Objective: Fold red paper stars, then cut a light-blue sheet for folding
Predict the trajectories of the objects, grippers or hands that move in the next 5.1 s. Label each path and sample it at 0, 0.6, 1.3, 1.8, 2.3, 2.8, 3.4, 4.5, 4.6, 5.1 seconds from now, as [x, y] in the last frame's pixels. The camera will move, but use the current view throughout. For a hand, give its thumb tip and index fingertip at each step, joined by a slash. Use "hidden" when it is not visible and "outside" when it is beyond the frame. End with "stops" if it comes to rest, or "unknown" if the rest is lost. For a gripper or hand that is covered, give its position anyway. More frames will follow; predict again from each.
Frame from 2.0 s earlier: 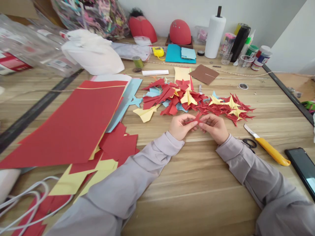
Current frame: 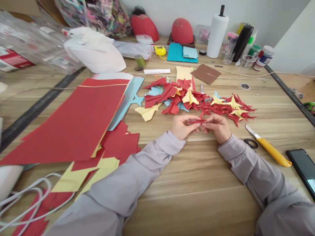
right hand: [202, 124]/[206, 123] [201, 124]/[203, 124] [203, 123]/[205, 122] [204, 123]/[206, 123] [201, 125]/[203, 127] [201, 125]/[205, 123] [202, 125]/[205, 123] [204, 116]/[207, 122] [204, 116]/[207, 123] [198, 122]/[201, 129]

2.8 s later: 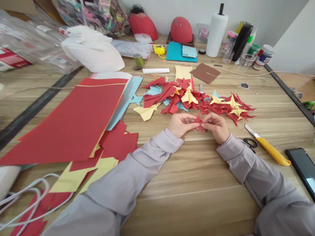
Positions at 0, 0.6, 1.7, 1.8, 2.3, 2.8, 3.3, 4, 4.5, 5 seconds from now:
left hand: [203, 126]/[198, 120] [203, 125]/[198, 120] [202, 123]/[197, 116] [201, 123]/[197, 115] [198, 121]/[195, 116] [198, 120]/[196, 117] [196, 116]/[195, 116] [197, 118]/[195, 119] [195, 118]/[193, 119] [194, 113]/[194, 119]
right hand: [200, 124]/[204, 123] [201, 124]/[204, 123] [203, 115]/[206, 122] [203, 115]/[206, 122] [197, 121]/[200, 128] stops

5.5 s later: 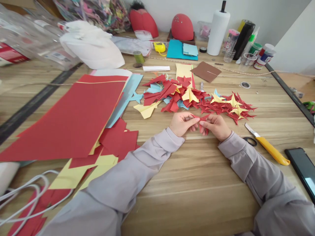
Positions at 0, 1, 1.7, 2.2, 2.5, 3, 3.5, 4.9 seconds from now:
left hand: [203, 119]/[198, 122] [199, 113]/[198, 122] [204, 121]/[199, 122] [201, 116]/[198, 124] [196, 112]/[196, 121] [198, 113]/[194, 120] [198, 113]/[195, 117] [204, 121]/[199, 123]

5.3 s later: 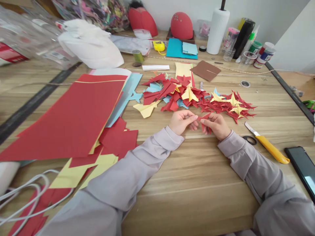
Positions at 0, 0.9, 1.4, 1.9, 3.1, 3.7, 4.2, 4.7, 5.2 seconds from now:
left hand: [201, 116]/[196, 119] [200, 115]/[195, 118] [202, 117]/[196, 120] [203, 121]/[198, 123] [203, 123]/[198, 126] [202, 120]/[195, 123] [202, 119]/[192, 121] [195, 109]/[192, 117] [203, 120]/[200, 120]
right hand: [200, 119]/[202, 123] [200, 119]/[203, 123] [200, 118]/[203, 125] [198, 123]/[201, 129] [202, 118]/[202, 131] [198, 125]/[204, 130] [197, 124]/[208, 130] [202, 120]/[212, 128] [196, 126]/[206, 131]

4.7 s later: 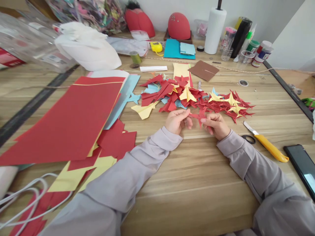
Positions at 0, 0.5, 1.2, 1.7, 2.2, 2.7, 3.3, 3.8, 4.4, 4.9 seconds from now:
red paper star: [200, 116] [201, 119] [192, 110] [199, 117] [198, 121] [198, 122] [197, 123] [198, 122] stops
left hand: [193, 110]/[191, 117] [201, 120]/[198, 120] [193, 112]/[188, 110] [199, 120]/[197, 117] [200, 123]/[197, 119] [200, 122]/[197, 120] [197, 122]/[196, 120] [200, 122]/[197, 120] [202, 125]/[198, 120] [202, 124]/[199, 122]
right hand: [200, 120]/[210, 128] [194, 126]/[205, 131] [208, 109]/[209, 117] [197, 119]/[202, 120] [197, 123]/[201, 120] [198, 123]/[203, 121] [198, 122]/[200, 122] [196, 123]/[200, 121] [196, 123]/[200, 122] [196, 124]/[202, 124]

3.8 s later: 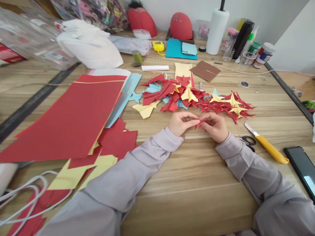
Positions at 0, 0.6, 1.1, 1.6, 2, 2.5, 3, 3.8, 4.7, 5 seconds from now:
left hand: [202, 122]/[199, 120] [203, 125]/[200, 121] [203, 125]/[200, 122] [201, 123]/[198, 121] [201, 123]/[198, 121] [202, 123]/[199, 124] [202, 122]/[199, 123] [203, 120]/[194, 129] [200, 121]/[198, 124] [201, 121]/[198, 124]

